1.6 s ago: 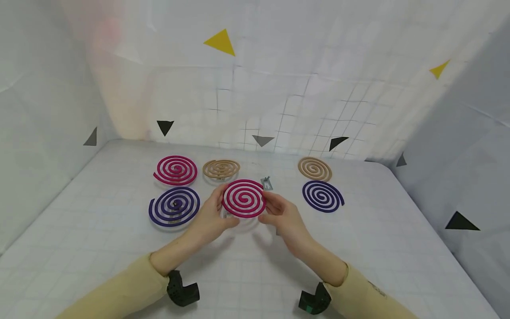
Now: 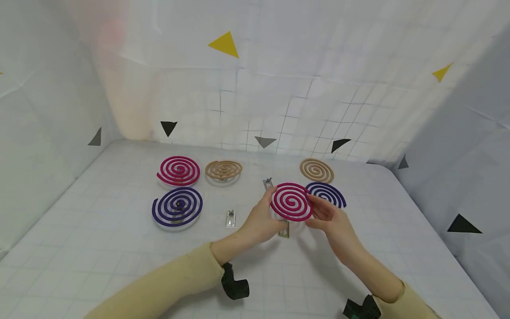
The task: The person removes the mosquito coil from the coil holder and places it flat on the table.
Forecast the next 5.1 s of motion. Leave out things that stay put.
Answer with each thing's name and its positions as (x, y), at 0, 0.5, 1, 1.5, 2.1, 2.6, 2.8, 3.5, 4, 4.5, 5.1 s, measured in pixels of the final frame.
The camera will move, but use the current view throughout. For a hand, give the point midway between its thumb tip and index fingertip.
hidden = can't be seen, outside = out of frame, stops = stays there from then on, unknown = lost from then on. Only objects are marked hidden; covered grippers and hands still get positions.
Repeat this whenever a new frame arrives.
pink mosquito coil: (292, 202) (307, 205) (322, 211) (329, 219) (331, 226) (335, 230) stops
left hand: (288, 205) (303, 207) (319, 215) (325, 224) (330, 231) (333, 236) (333, 238) (332, 235) (332, 237) (332, 235) (326, 228)
right hand: (313, 207) (327, 211) (343, 217) (350, 222) (352, 228) (357, 230) (358, 231) (356, 230) (356, 232) (355, 229) (353, 222)

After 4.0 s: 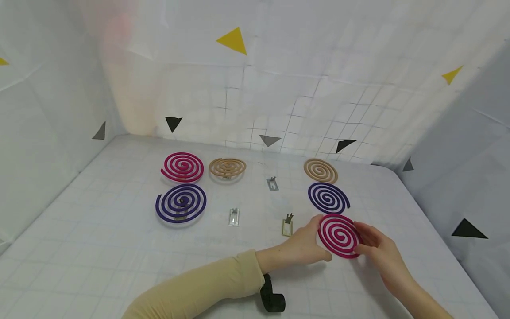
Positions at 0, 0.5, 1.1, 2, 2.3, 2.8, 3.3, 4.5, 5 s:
left hand: (336, 238) (336, 236) (330, 229) (281, 204) (269, 200) (247, 183) (225, 170) (221, 162) (222, 165)
right hand: (360, 234) (359, 231) (357, 224) (320, 209) (309, 204) (289, 191) (274, 179) (249, 160) (249, 167)

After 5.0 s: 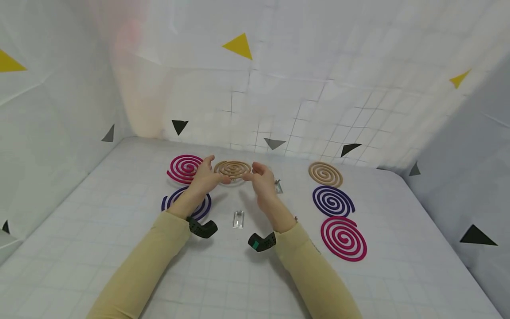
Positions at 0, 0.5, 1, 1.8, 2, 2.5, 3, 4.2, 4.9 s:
tan mosquito coil: (232, 169) (232, 169) (232, 167) (232, 167) (232, 167) (233, 166) (234, 165) (247, 162) (265, 168)
left hand: (227, 167) (227, 168) (227, 169) (228, 169) (228, 170) (228, 169) (228, 169) (237, 161) (251, 161)
right hand: (254, 170) (251, 171) (251, 173) (251, 173) (251, 172) (252, 171) (253, 170) (271, 161) (295, 169)

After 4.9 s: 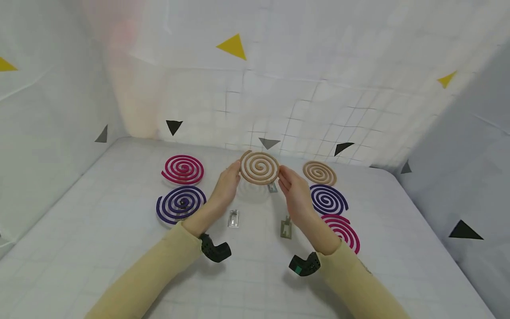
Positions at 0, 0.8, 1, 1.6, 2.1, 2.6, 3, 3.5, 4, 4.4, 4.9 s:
tan mosquito coil: (259, 167) (294, 174) (299, 175) (320, 174) (337, 176) (347, 175) (349, 174) (349, 177) (352, 178) stops
left hand: (245, 161) (283, 168) (292, 171) (316, 174) (334, 176) (342, 175) (345, 172) (345, 176) (351, 174) (351, 176) (357, 179)
right hand: (289, 168) (324, 176) (331, 177) (346, 180) (358, 182) (366, 181) (368, 178) (369, 181) (372, 184) stops

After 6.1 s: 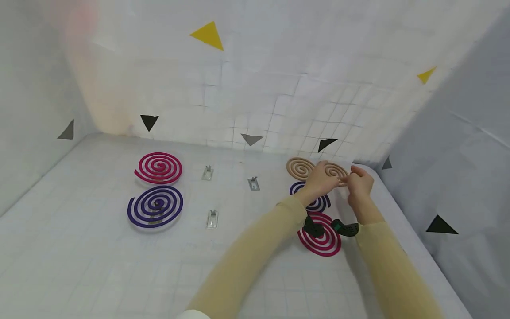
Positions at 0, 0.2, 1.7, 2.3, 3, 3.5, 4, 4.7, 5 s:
left hand: (337, 170) (334, 167) (162, 178) (141, 184) (142, 196) (143, 199) stops
right hand: (354, 172) (346, 166) (225, 179) (193, 183) (183, 199) (180, 206) stops

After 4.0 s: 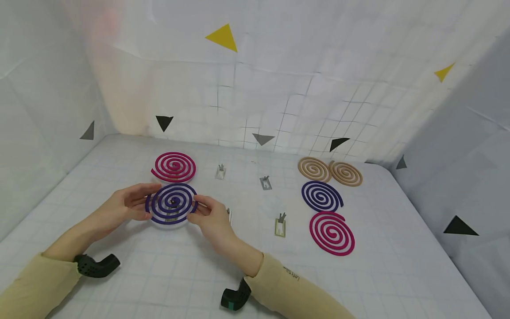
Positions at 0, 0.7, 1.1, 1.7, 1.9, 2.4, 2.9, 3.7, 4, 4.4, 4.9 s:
purple mosquito coil: (172, 203) (172, 202) (172, 201) (173, 199) (173, 200) (174, 196) (175, 197) (177, 197) (176, 196) (179, 195) (189, 193)
small metal coil holder: (171, 214) (172, 212) (173, 211) (174, 208) (174, 209) (175, 205) (178, 206) (179, 203) (181, 206) stops
left hand: (160, 200) (161, 200) (161, 199) (161, 197) (162, 197) (162, 195) (164, 196) (170, 197) (167, 194) (168, 194) (179, 193)

